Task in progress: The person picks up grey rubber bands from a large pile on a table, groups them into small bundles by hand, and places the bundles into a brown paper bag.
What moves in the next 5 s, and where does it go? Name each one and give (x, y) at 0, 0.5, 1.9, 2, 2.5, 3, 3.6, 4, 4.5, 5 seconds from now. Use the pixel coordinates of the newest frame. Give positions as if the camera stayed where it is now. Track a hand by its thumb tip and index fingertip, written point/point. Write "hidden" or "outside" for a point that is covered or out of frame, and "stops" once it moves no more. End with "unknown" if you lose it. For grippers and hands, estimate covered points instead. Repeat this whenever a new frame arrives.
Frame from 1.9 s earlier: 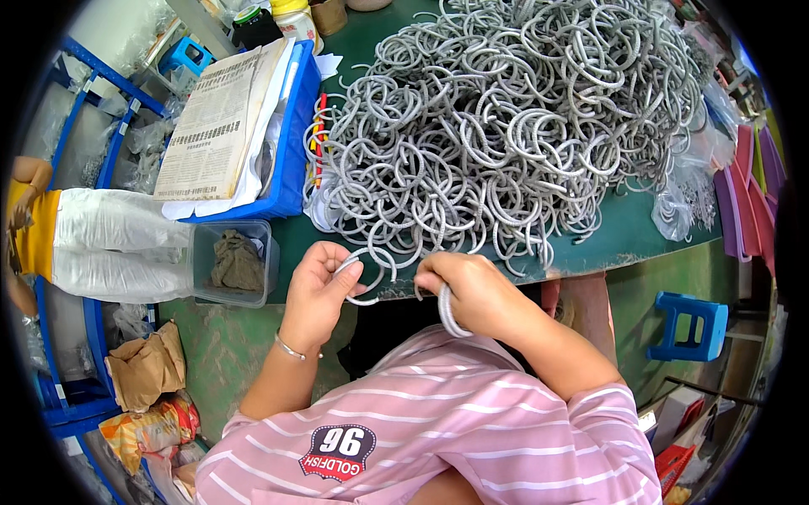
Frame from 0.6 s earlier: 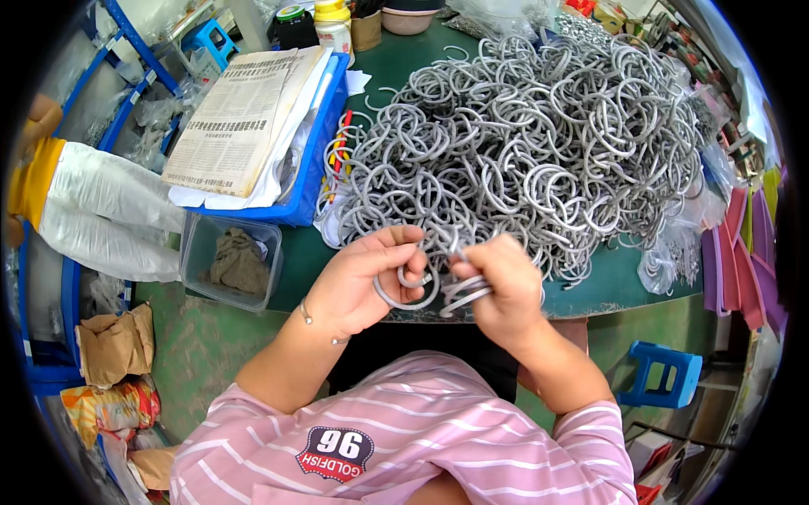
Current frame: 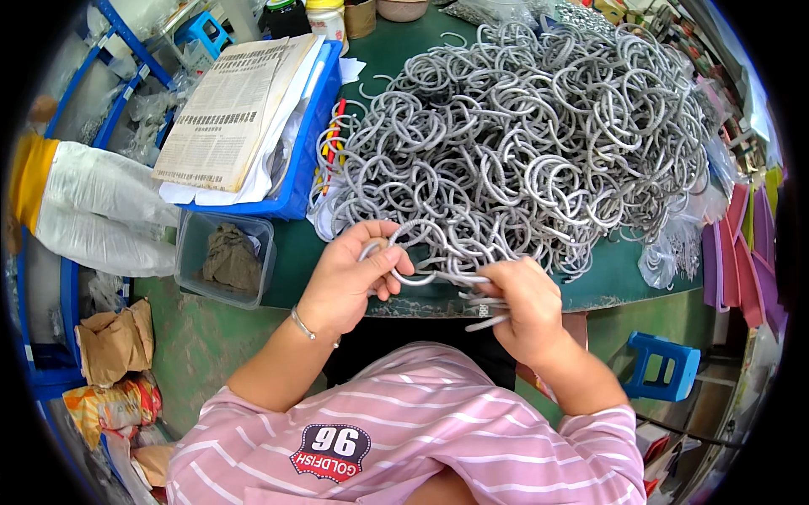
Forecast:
bundle of grey rubber bands: (488, 307) (476, 304) (445, 280) (424, 284) (500, 330) (578, 353) hidden hidden hidden hidden
left hand: (393, 246)/(396, 231) (364, 238)/(368, 229) (401, 253)/(404, 243) (397, 250)/(403, 236) (510, 298)/(526, 239) (538, 367)/(561, 319) (339, 215)/(328, 188) (384, 216)/(333, 172) (391, 204)/(387, 186) (421, 228)/(417, 210)
right hand: (490, 288)/(484, 274) (488, 292)/(482, 268) (452, 254)/(428, 215) (444, 274)/(418, 241) (486, 312)/(487, 295) (576, 346)/(576, 325) (564, 333)/(566, 321) (471, 174)/(463, 153) (460, 138)/(463, 132) (451, 121)/(439, 103)

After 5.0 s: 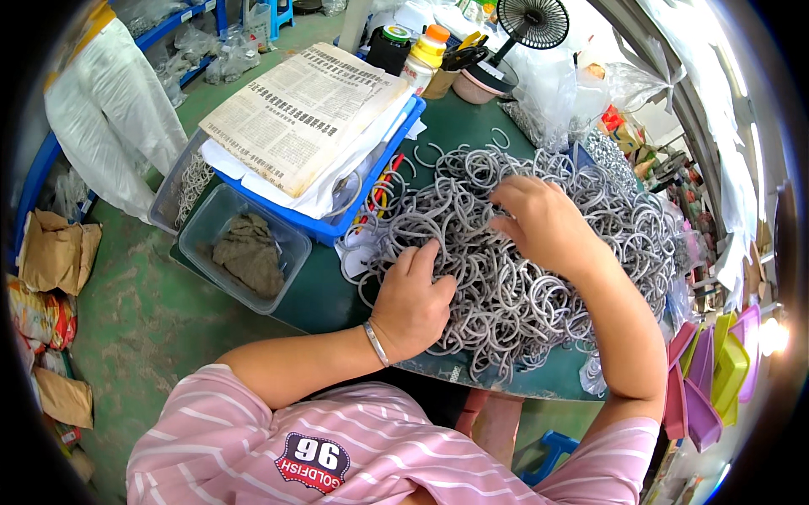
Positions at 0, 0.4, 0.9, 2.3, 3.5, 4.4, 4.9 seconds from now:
grey rubber band: hidden hidden hidden hidden hidden (437, 167) (474, 136)
left hand: (442, 299)/(446, 284) (440, 309)/(454, 289) (426, 310)/(446, 285) (459, 228)/(449, 227) (436, 180)/(427, 181) (441, 175)/(428, 179) (482, 125)/(478, 127)
right hand: (499, 225)/(497, 208) (472, 192)/(442, 190) (501, 207)/(502, 189) (512, 239)/(507, 232) (502, 237)/(499, 213) (527, 273)/(534, 262) (516, 267)/(521, 261)

